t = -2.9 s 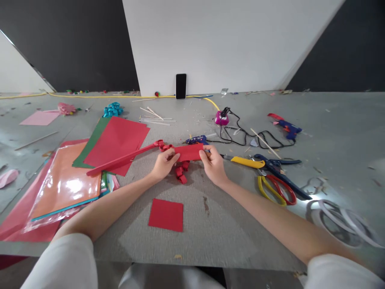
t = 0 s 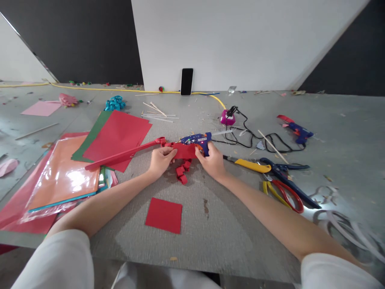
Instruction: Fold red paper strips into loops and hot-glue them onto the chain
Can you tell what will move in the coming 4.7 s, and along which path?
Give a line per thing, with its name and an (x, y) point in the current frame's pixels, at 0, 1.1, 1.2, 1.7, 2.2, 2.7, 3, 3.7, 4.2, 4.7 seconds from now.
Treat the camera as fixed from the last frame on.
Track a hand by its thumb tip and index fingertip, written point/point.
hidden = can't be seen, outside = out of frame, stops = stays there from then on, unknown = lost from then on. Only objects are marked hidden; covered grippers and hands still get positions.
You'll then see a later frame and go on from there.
red paper strip: (185, 151) (185, 151) (185, 151) (185, 150) (184, 149) (183, 147) (183, 146) stops
blue hot glue gun: (200, 140) (200, 140) (200, 140) (201, 139) (202, 138) (204, 137) (205, 137) (206, 136) (208, 135) (210, 135)
right hand: (196, 148)/(201, 150) (198, 148)/(201, 151) (198, 148)/(201, 150) (199, 148)/(202, 151) (200, 147)/(204, 150) (202, 147)/(204, 150) (202, 146)/(205, 149) (204, 145)/(208, 150) (206, 144)/(210, 150) (207, 144)/(212, 150)

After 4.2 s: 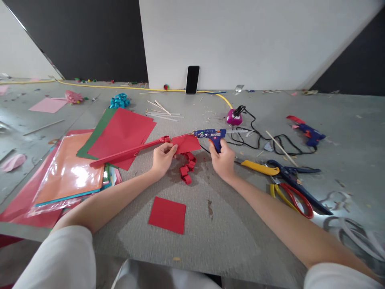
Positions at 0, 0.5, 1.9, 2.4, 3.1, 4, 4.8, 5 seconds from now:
red paper strip: (186, 144) (186, 142) (188, 142) (193, 148) (192, 146) (197, 151) stops
blue hot glue gun: (214, 135) (216, 134) (221, 131) (216, 136) stops
left hand: (179, 144)/(176, 151) (179, 144)/(176, 151) (179, 144)/(176, 151) (184, 147)/(182, 155) (182, 147)/(180, 152) (185, 151)/(189, 151) (191, 158)/(188, 155) (191, 158)/(188, 156)
right hand: (211, 144)/(215, 150) (213, 144)/(217, 150) (215, 137)/(223, 140) (202, 147)/(203, 155) (205, 150)/(196, 145) (197, 157)/(199, 155) (197, 156)/(197, 159) (197, 156)/(197, 159)

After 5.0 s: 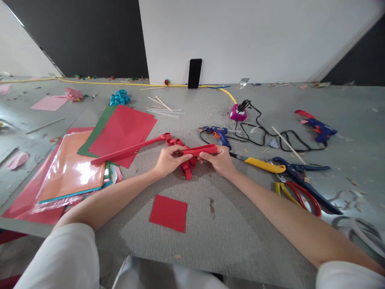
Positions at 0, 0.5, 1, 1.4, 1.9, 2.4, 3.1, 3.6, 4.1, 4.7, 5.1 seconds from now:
right hand: (198, 154)/(199, 157) (197, 154)/(198, 157) (202, 148)/(199, 155) (202, 148)/(198, 154) (201, 148)/(198, 154) (201, 148)/(198, 153) (206, 145)/(208, 156) (205, 144)/(208, 157) (206, 144)/(208, 157) (196, 154)/(198, 156) (195, 157)/(203, 161)

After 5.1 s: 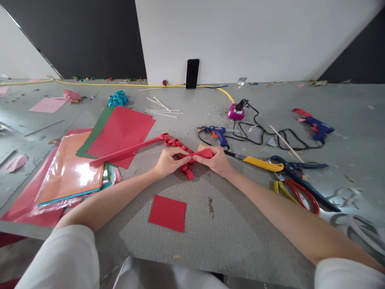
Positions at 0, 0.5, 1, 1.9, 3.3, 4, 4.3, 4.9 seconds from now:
red paper strip: (199, 154) (198, 154) (194, 154) (206, 152) (197, 148) (192, 140) (193, 140) (205, 150)
left hand: (192, 157)/(191, 158) (191, 156)/(189, 158) (190, 153)/(187, 157) (193, 159)/(190, 163) (188, 152)/(180, 158) (182, 146)/(177, 153) (183, 146)/(178, 153) (190, 155)/(186, 161)
right hand: (193, 157)/(202, 161) (194, 154)/(196, 158) (199, 147)/(199, 152) (196, 153)/(198, 156) (209, 139)/(209, 141) (207, 141)/(208, 153) (199, 148)/(204, 146) (193, 157)/(191, 155)

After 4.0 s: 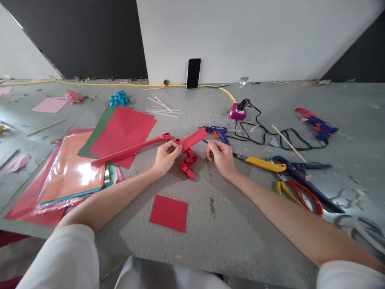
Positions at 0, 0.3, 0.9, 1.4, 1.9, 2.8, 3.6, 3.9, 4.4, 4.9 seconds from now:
red paper strip: (193, 140) (194, 140) (206, 150) (205, 151) (198, 145) (197, 144) (193, 143) (193, 145) (195, 148) (195, 150)
left hand: (183, 145)/(178, 153) (184, 146)/(179, 153) (191, 155)/(187, 160) (195, 160)/(189, 162) (191, 154)/(183, 160) (191, 153)/(181, 159) (187, 148)/(180, 154) (190, 151)/(185, 155) (192, 155)/(188, 160) (189, 150)/(188, 162)
right hand: (209, 140)/(209, 153) (200, 148)/(206, 146) (194, 157)/(192, 155) (194, 157)/(194, 158) (202, 145)/(202, 150) (205, 142)/(205, 148) (205, 143)/(203, 152) (204, 144)/(202, 151) (202, 145)/(204, 156) (202, 146)/(202, 153)

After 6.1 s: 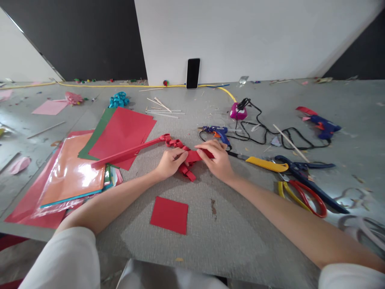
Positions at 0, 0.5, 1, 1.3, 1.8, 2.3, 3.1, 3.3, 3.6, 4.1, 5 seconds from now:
right hand: (199, 150)/(196, 149) (195, 155)/(194, 158) (194, 158)/(191, 158) (195, 155)/(194, 160) (200, 149)/(199, 153) (201, 148)/(202, 157) (196, 156)/(202, 168) (198, 154)/(203, 166) (201, 149)/(204, 162) (203, 147)/(206, 160) (206, 143)/(208, 156)

